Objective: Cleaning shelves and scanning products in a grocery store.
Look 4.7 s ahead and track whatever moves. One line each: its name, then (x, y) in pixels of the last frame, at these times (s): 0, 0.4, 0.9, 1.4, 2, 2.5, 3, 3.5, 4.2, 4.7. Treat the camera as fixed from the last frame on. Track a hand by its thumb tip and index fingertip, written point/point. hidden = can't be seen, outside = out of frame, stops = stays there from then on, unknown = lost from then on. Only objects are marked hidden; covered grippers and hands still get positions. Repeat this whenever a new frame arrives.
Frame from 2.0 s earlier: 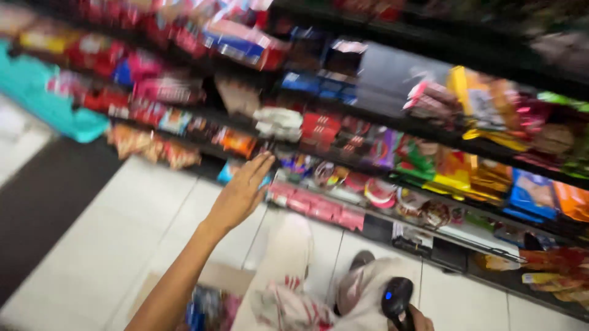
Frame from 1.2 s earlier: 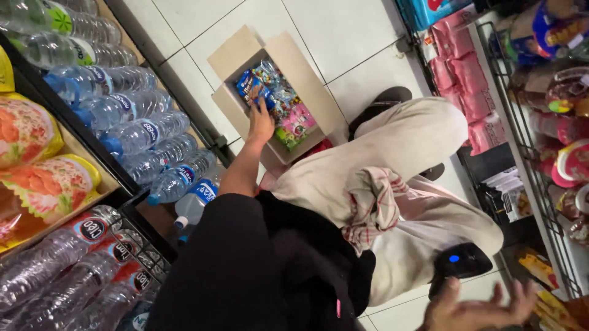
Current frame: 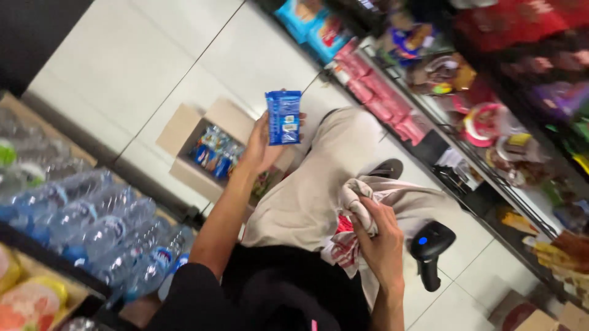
white cloth with red stripes: (352, 221) (417, 212) (427, 180) (392, 181) (383, 184) (414, 177) (434, 192) (390, 207) (375, 189) (412, 172)
blue Bon Bon biscuit packet: (283, 117) (399, 146) (405, 176) (442, 157) (431, 145) (424, 165) (418, 191) (409, 166) (398, 158) (400, 178)
left hand: (266, 112)/(293, 107) (382, 127)/(408, 127) (397, 159)/(416, 152) (420, 150)/(459, 165) (424, 149)/(437, 133) (417, 157)/(436, 158) (425, 179)/(434, 172) (413, 151)/(434, 159) (387, 131)/(420, 141) (406, 148)/(418, 159)
right hand: (351, 218)/(359, 199) (435, 215)/(466, 198) (442, 195)/(477, 178) (411, 210)/(431, 194) (407, 219)/(417, 195) (427, 207)/(455, 187) (450, 215)/(481, 199) (402, 243)/(409, 225) (393, 224)/(409, 199) (435, 203)/(460, 171)

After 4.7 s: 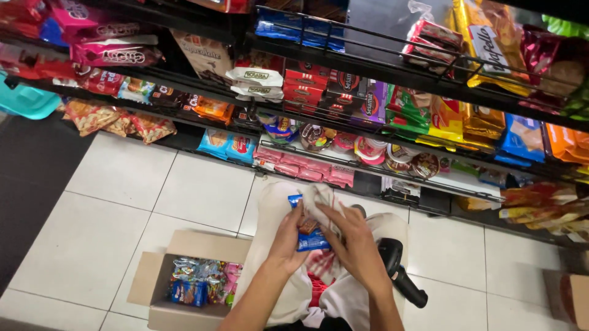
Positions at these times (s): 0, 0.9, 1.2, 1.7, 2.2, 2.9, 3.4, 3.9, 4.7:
black barcode scanner: (396, 267) (396, 267) (396, 267) (396, 267) (366, 252) (341, 246) stops
white cloth with red stripes: (322, 216) (287, 234) (274, 266) (287, 278) stops
blue Bon Bon biscuit packet: (308, 225) (283, 198) (241, 204) (240, 184) (272, 179) (296, 177) stops
left hand: (298, 203)/(313, 205) (271, 212)/(298, 201) (224, 191)/(261, 177) (217, 170)/(252, 163) (245, 163)/(288, 157) (267, 157)/(317, 155) stops
right hand: (323, 230)/(320, 200) (295, 253)/(285, 221) (281, 290)/(268, 263) (357, 290)/(387, 241) (368, 277)/(376, 260) (327, 264)/(326, 261) (329, 263)/(331, 257) stops

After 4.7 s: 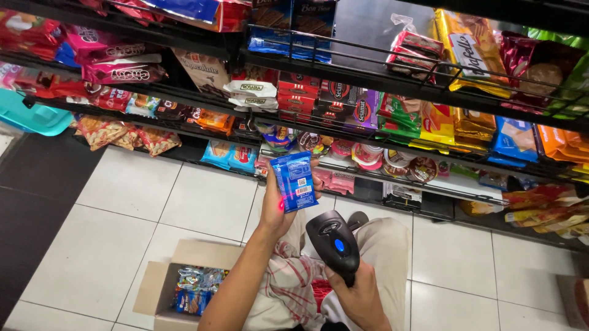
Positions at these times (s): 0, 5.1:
blue Bon Bon biscuit packet: (294, 182) (271, 18)
left hand: (268, 163)/(314, 161) (275, 111)/(270, 65)

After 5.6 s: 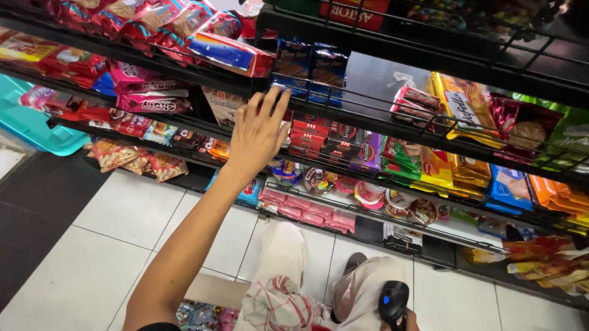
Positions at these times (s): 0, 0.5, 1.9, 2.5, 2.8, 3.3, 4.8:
black barcode scanner: (393, 303) (396, 305) (367, 288) stops
white cloth with red stripes: (278, 303) (278, 303) (223, 297) (226, 293) (235, 291) (286, 288) (277, 236)
blue Bon Bon biscuit packet: (180, 324) (180, 324) (180, 324) (177, 328) (181, 321) (214, 262) (276, 220)
left hand: (287, 126)/(287, 92) (283, 124)/(280, 92) (218, 323)/(197, 327) (183, 329)/outside outside/(170, 326) (211, 276)/(211, 264) (260, 228)/(285, 217)
right hand: (387, 312)/(400, 305) (388, 320)/(402, 307) outside/(249, 289) (267, 315)/(247, 288) (280, 305)/(261, 284) (307, 300)/(307, 281) (290, 278)/(284, 252)

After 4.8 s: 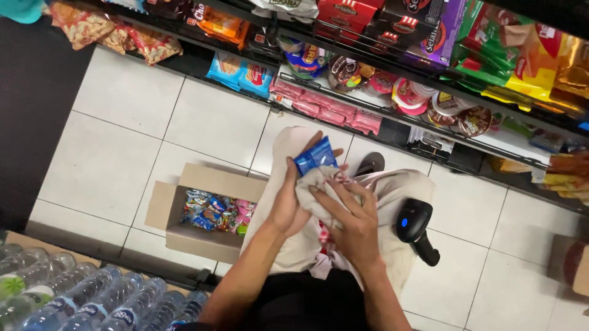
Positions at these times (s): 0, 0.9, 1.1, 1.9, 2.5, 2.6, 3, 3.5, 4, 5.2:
white cloth with red stripes: (320, 195) (334, 205) (345, 197) (339, 201) (343, 208) (334, 220) (331, 207) (333, 206) (334, 190) (317, 207)
blue Bon Bon biscuit packet: (316, 159) (308, 159) (306, 165) (307, 168) (321, 177) (313, 173) (315, 181) (305, 176) (328, 167) (322, 171)
left hand: (288, 155)/(321, 136) (277, 152)/(312, 136) (274, 151)/(313, 137) (299, 164)/(315, 145) (321, 179)/(325, 165) (310, 171)/(315, 157) (293, 161)/(332, 153) (281, 157)/(317, 145) (306, 171)/(337, 169) (291, 166)/(332, 165)
right hand: (325, 213)/(319, 188) (344, 222)/(339, 199) (341, 215)/(341, 193) (342, 221)/(340, 194) (348, 219)/(349, 194) (339, 234)/(335, 206) (333, 230)/(330, 206) (336, 224)/(331, 201) (332, 209)/(335, 181) (314, 226)/(311, 200)

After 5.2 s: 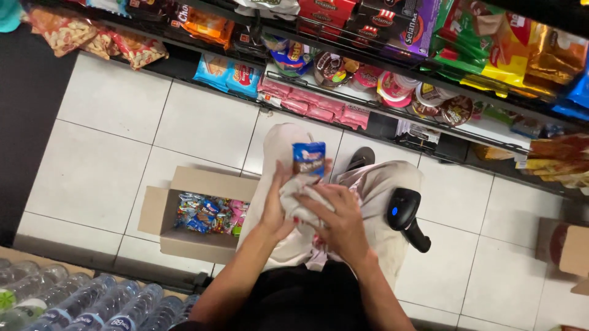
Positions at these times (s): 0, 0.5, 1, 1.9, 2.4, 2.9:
black barcode scanner: (405, 215) (405, 215) (405, 215) (372, 201) (348, 193) (398, 204)
white cloth with red stripes: (304, 200) (317, 199) (285, 226) (289, 238) stops
blue Bon Bon biscuit packet: (308, 164) (291, 163) (265, 127) (305, 125) (298, 129) (251, 145)
left hand: (278, 161)/(319, 158) (289, 160)/(296, 146) (234, 123)/(267, 104) (300, 140)/(295, 113) (293, 144)/(287, 114) (233, 130)/(245, 109)
right hand: (303, 219)/(299, 193) (320, 199)/(324, 179) (285, 258)/(271, 231) (364, 223)/(371, 210) (336, 210)/(338, 196) (385, 224)/(405, 208)

